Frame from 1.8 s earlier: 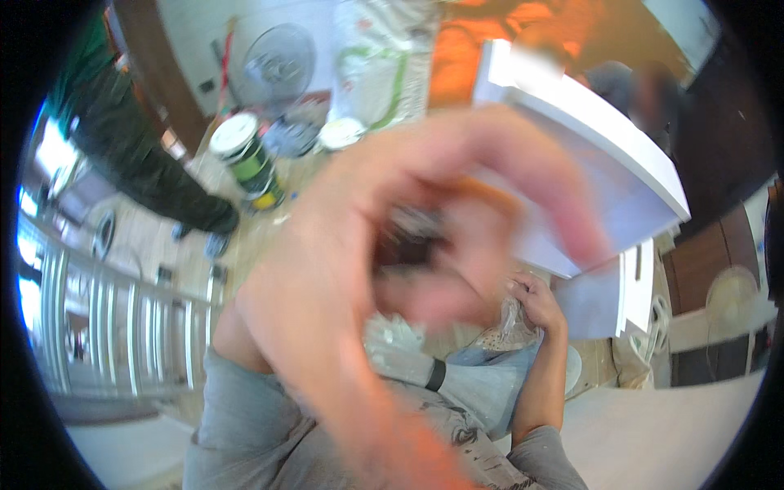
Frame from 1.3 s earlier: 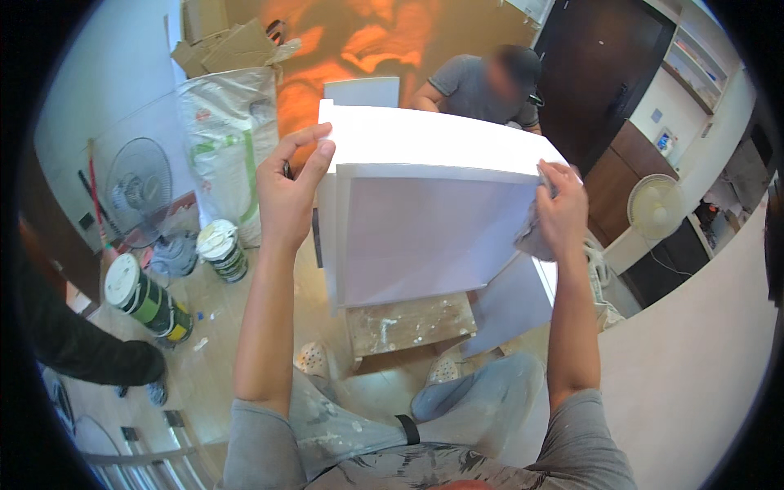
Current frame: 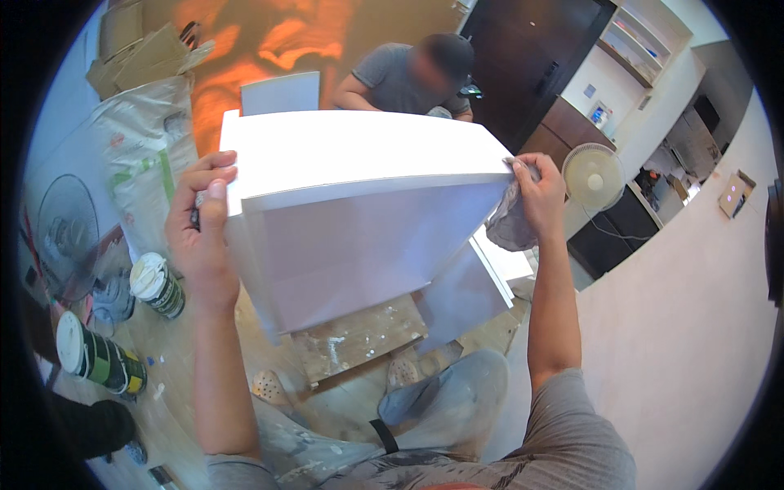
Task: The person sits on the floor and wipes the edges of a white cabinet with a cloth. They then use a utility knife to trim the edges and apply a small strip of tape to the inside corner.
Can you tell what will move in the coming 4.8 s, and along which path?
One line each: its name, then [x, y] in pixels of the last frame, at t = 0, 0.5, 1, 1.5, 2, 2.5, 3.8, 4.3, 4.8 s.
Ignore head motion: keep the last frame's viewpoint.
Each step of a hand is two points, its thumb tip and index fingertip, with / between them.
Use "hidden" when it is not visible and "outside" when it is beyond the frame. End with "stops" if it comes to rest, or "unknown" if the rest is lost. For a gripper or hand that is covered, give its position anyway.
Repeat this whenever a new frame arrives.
grey wiping cloth: [510, 223] [327, 257] [454, 240] [478, 240] [262, 239] [487, 225] [295, 260] [442, 252] [520, 214]
right hand: [520, 166]/[521, 162] [326, 195]/[314, 179] [460, 188]/[449, 167] [473, 179]/[463, 164] [280, 226]/[250, 201] [501, 184]/[492, 162] [304, 223]/[270, 186] [448, 189]/[430, 169] [538, 160]/[534, 153]

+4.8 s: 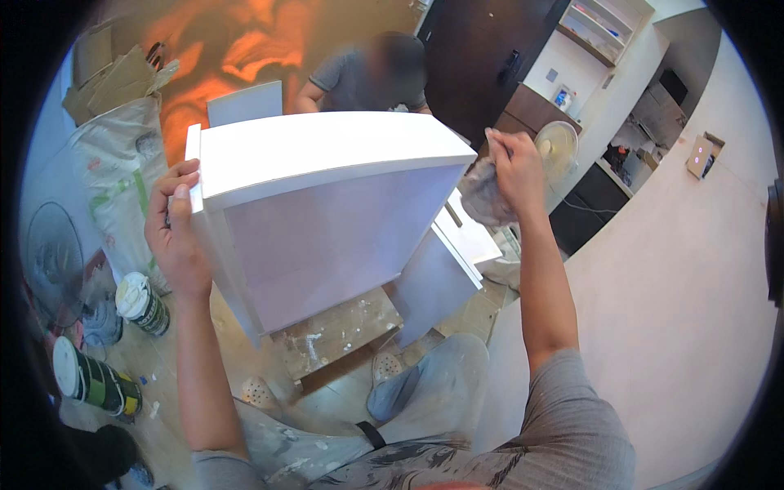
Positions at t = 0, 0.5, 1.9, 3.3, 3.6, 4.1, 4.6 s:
grey wiping cloth: [484, 196] [357, 165] [445, 182] [296, 277] [322, 301] [328, 299] [329, 299]
left hand: [180, 187]/[198, 182] [165, 196]/[188, 180] [164, 192]/[189, 169] [169, 186]/[194, 166] [157, 192]/[177, 171] [150, 199]/[165, 172] [147, 201]/[156, 170]
right hand: [495, 141]/[492, 136] [338, 189]/[354, 143] [445, 181]/[468, 162] [299, 287]/[296, 283] [281, 297]/[278, 292] stops

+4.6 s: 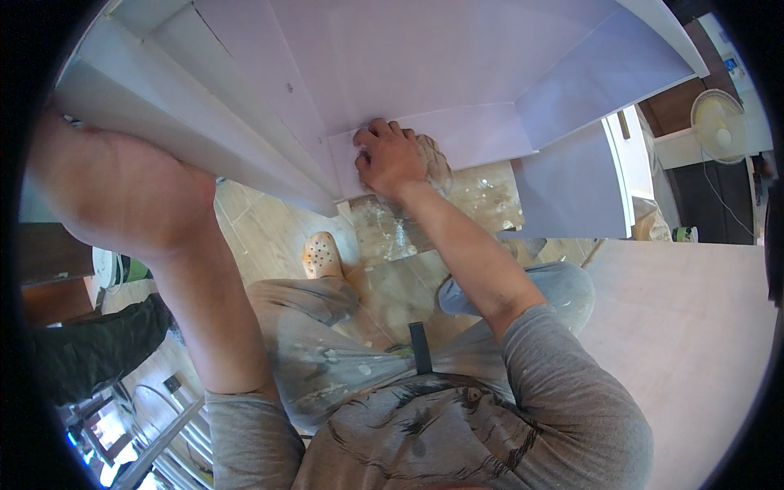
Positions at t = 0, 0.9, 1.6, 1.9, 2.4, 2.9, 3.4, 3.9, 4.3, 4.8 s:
grey wiping cloth: [432, 163] [434, 166] [425, 166] [424, 169] [425, 164] [408, 189] [406, 192] [410, 190] [412, 192] [471, 246]
right hand: [365, 157]/[359, 138] [368, 161]/[359, 137] [365, 177]/[339, 164] [354, 176]/[338, 167] [364, 182]/[341, 170] [366, 170]/[337, 171] [367, 173]/[336, 168] [362, 176]/[351, 169] [364, 177]/[368, 162] [439, 216]/[434, 190]

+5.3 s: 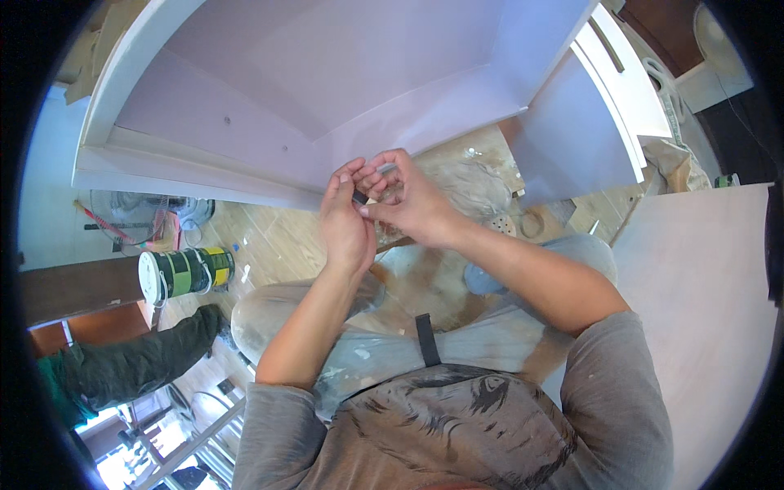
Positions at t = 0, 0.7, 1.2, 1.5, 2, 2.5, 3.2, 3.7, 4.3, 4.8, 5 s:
utility knife: [364, 192] [351, 134] [343, 139] stops
left hand: [344, 170]/[359, 160] [361, 173]/[349, 154] [355, 170]/[345, 150] [357, 167]/[342, 144] [357, 165]/[344, 148] [357, 166]/[346, 148] [361, 167]/[344, 147] [365, 171]/[344, 146] [360, 173]/[340, 156] stops
right hand: [362, 209]/[371, 166] [357, 139]/[358, 132] [349, 146]/[351, 140] stops

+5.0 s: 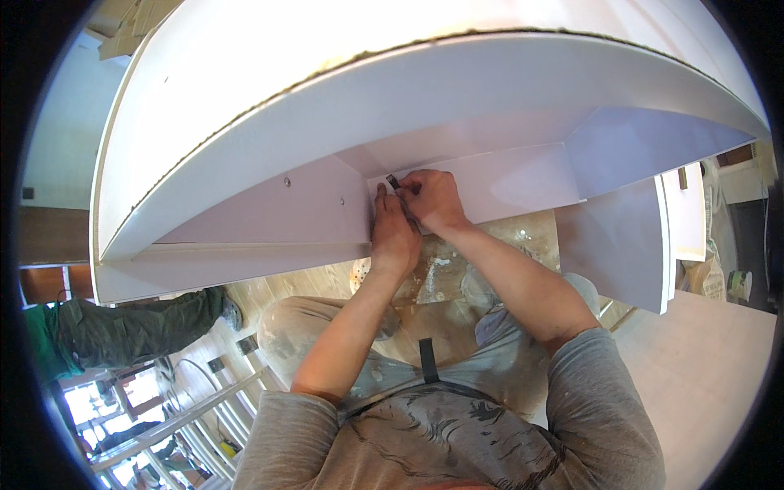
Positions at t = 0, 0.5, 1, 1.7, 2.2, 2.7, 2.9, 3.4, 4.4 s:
grey wiping cloth: [479, 287] [479, 287] [479, 287] [479, 287] [479, 287] [479, 287] [474, 268] [452, 212] [336, 244]
utility knife: [393, 183] [396, 181] [395, 181] [392, 183] [447, 184] [434, 251] [398, 270] [321, 279] [66, 292]
left hand: [409, 219]/[396, 193] [407, 217]/[392, 193] [407, 216]/[388, 189] [408, 217]/[392, 189] [414, 214]/[397, 185] [434, 246]/[447, 246] [393, 263]/[410, 262] [68, 303]/[97, 320] [86, 219]/[80, 189]
right hand: [401, 191]/[402, 184] [403, 189]/[403, 183] [403, 189]/[403, 183] [403, 190]/[402, 183] [455, 188]/[456, 183] [442, 259]/[445, 251] [455, 273]/[466, 254] [453, 220]/[447, 195] [341, 219]/[341, 203]

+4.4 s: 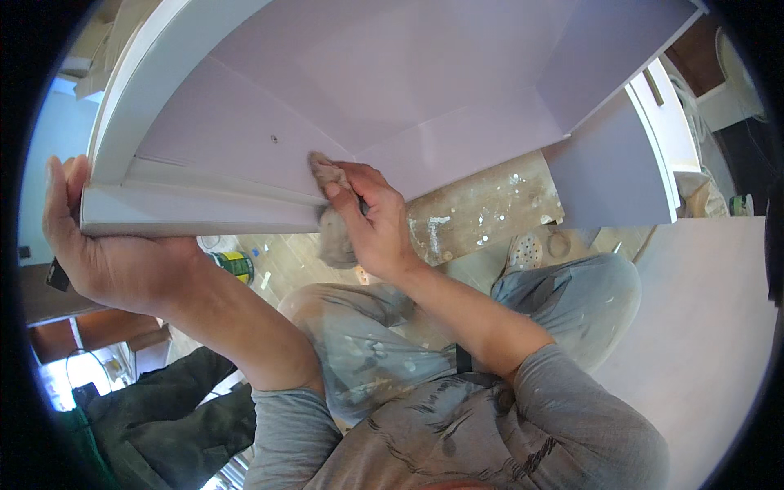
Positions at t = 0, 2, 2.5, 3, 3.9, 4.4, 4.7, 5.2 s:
grey wiping cloth: [333, 208] [289, 196] [311, 170] [219, 176] [232, 170] [310, 198] [432, 195] [520, 226]
utility knife: [59, 274] [67, 271] [71, 263] [72, 256] [78, 254] [102, 224] [136, 167] [229, 111]
left hand: [81, 195]/[77, 168] [61, 199]/[87, 168] [67, 183]/[84, 157] [68, 185]/[86, 155] [80, 174]/[96, 156] [87, 158]/[120, 139] [137, 117]/[161, 116] [232, 104]/[240, 112]
right hand: [335, 184]/[333, 173] [298, 163]/[285, 153] [302, 144]/[288, 129] [227, 135]/[205, 107] [279, 176]/[244, 131] [324, 189]/[300, 152] [440, 184]/[411, 160] [522, 216]/[502, 189]

